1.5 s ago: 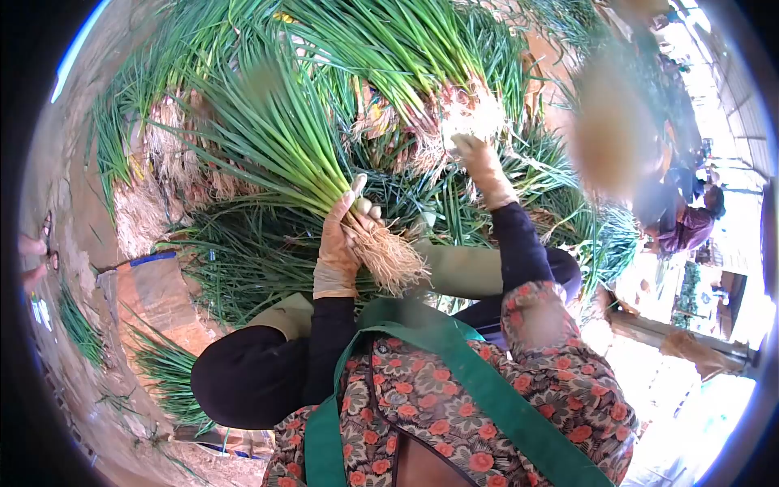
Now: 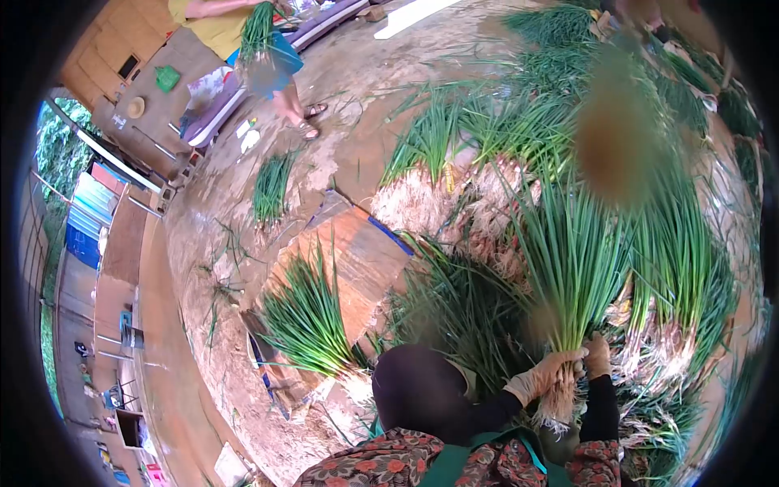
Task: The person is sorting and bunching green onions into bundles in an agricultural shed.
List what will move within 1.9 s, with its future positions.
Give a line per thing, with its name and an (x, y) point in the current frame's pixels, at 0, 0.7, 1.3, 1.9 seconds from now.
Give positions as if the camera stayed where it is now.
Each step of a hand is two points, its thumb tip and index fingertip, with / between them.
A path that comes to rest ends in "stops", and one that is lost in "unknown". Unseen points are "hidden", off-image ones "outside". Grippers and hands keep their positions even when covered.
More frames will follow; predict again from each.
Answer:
bunch of trimmed green onions: (570, 298) (579, 311) (567, 304) (575, 305)
single green onion: (611, 278) (615, 295) (616, 274) hidden
right hand: (585, 339)/(594, 338) (601, 329)/(593, 329) (593, 362)/(590, 354) (620, 344)/(624, 334)

